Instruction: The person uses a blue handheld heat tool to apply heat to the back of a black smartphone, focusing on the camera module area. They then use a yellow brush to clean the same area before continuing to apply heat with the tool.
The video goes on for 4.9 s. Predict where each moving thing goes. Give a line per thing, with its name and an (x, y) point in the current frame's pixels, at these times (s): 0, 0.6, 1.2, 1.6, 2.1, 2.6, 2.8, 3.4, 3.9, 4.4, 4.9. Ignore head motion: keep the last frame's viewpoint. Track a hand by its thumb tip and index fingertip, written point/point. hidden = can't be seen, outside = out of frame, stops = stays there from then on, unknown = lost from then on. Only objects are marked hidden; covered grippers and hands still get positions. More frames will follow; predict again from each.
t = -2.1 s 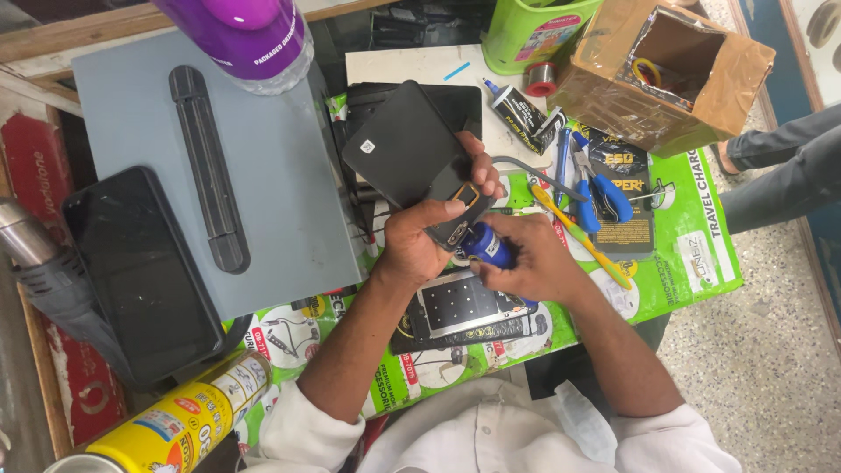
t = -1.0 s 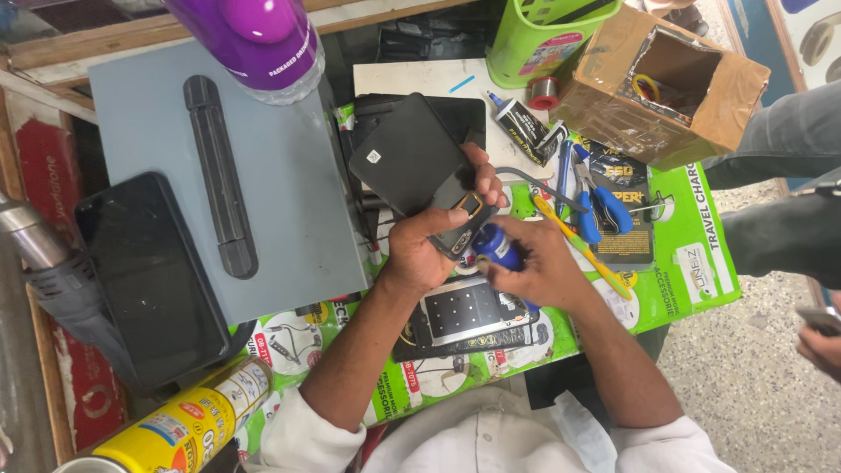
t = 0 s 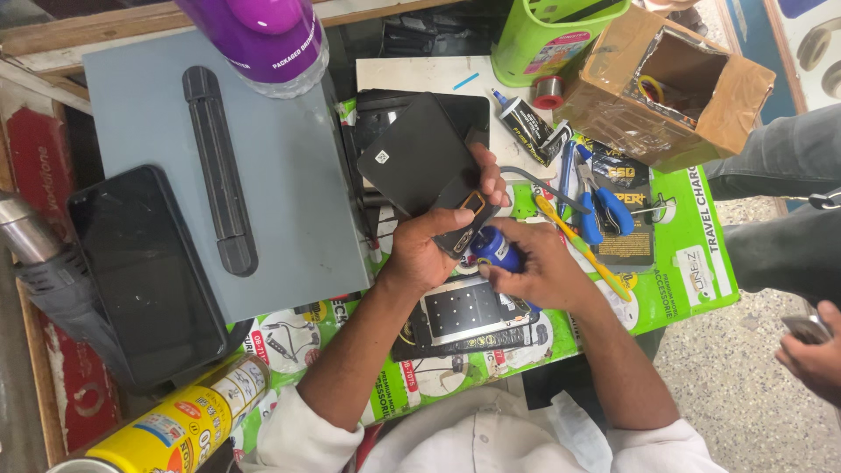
black smartphone display panel with orange flex cable: (427, 168) (430, 170) (430, 168) (429, 168) (423, 169) (411, 176) (414, 180) (403, 240) (343, 296) (379, 236) (425, 178)
blue cylindrical handheld tool: (499, 251) (502, 247) (503, 245) (500, 251) (498, 250) (499, 249) (499, 249) (464, 304) (419, 359) (463, 315) (494, 271)
left hand: (462, 220)/(488, 160) (467, 218)/(491, 160) (464, 217)/(489, 159) (464, 215)/(490, 156) (451, 207)/(477, 160) (435, 216)/(465, 168) (445, 226)/(472, 171) (397, 258)/(443, 215) (325, 290)/(385, 266) (361, 228)/(416, 198) (396, 186)/(468, 142)
right hand: (486, 274)/(482, 239) (488, 269)/(486, 237) (487, 267)/(485, 238) (485, 270)/(483, 244) (484, 271)/(481, 237) (484, 269)/(479, 236) (485, 268)/(481, 236) (456, 323)/(449, 289) (412, 380)/(407, 358) (453, 329)/(437, 292) (482, 284)/(466, 252)

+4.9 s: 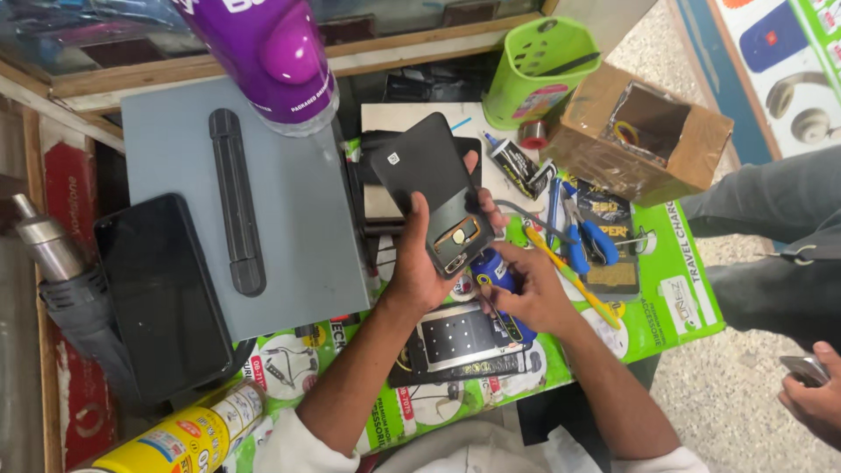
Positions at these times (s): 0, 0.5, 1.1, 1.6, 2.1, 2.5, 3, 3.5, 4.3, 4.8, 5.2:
left hand: (409, 194)/(471, 160) (428, 206)/(473, 158) (440, 208)/(484, 161) (430, 199)/(484, 161) (426, 197)/(489, 161) (444, 201)/(489, 170) (443, 202)/(489, 168) (440, 203)/(489, 169) (439, 204)/(481, 186) (437, 202)/(479, 182) (441, 219)/(480, 194)
right hand: (486, 291)/(470, 262) (487, 293)/(471, 268) (486, 294)/(471, 269) (489, 290)/(478, 264) (490, 289)/(481, 267) (488, 289)/(482, 269) (492, 286)/(482, 260) (492, 284)/(484, 255) (487, 286)/(486, 255) (489, 284)/(484, 252) (482, 289)/(478, 254)

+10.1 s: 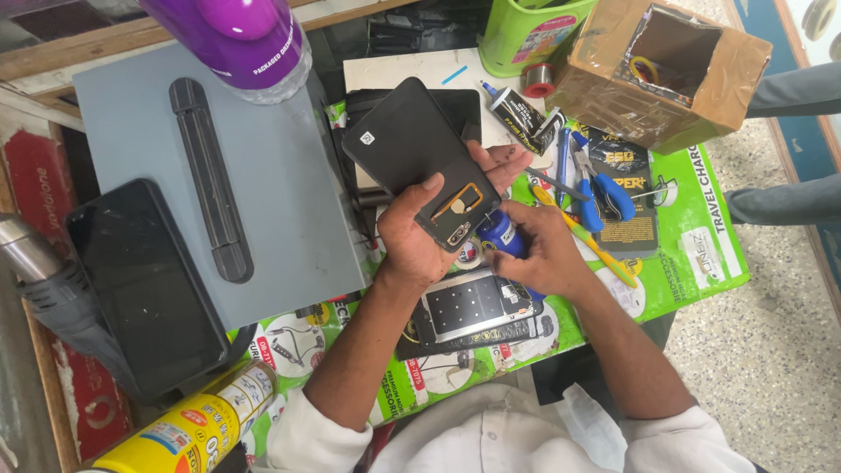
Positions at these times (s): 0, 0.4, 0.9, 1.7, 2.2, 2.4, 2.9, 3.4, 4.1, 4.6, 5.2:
left hand: (431, 183)/(484, 153) (432, 187)/(485, 154) (433, 184)/(486, 155) (435, 184)/(489, 153) (437, 185)/(490, 155) (436, 184)/(490, 154) (440, 187)/(490, 157) (454, 186)/(498, 159) (450, 186)/(494, 158) (446, 184)/(493, 160) (446, 191)/(493, 156)

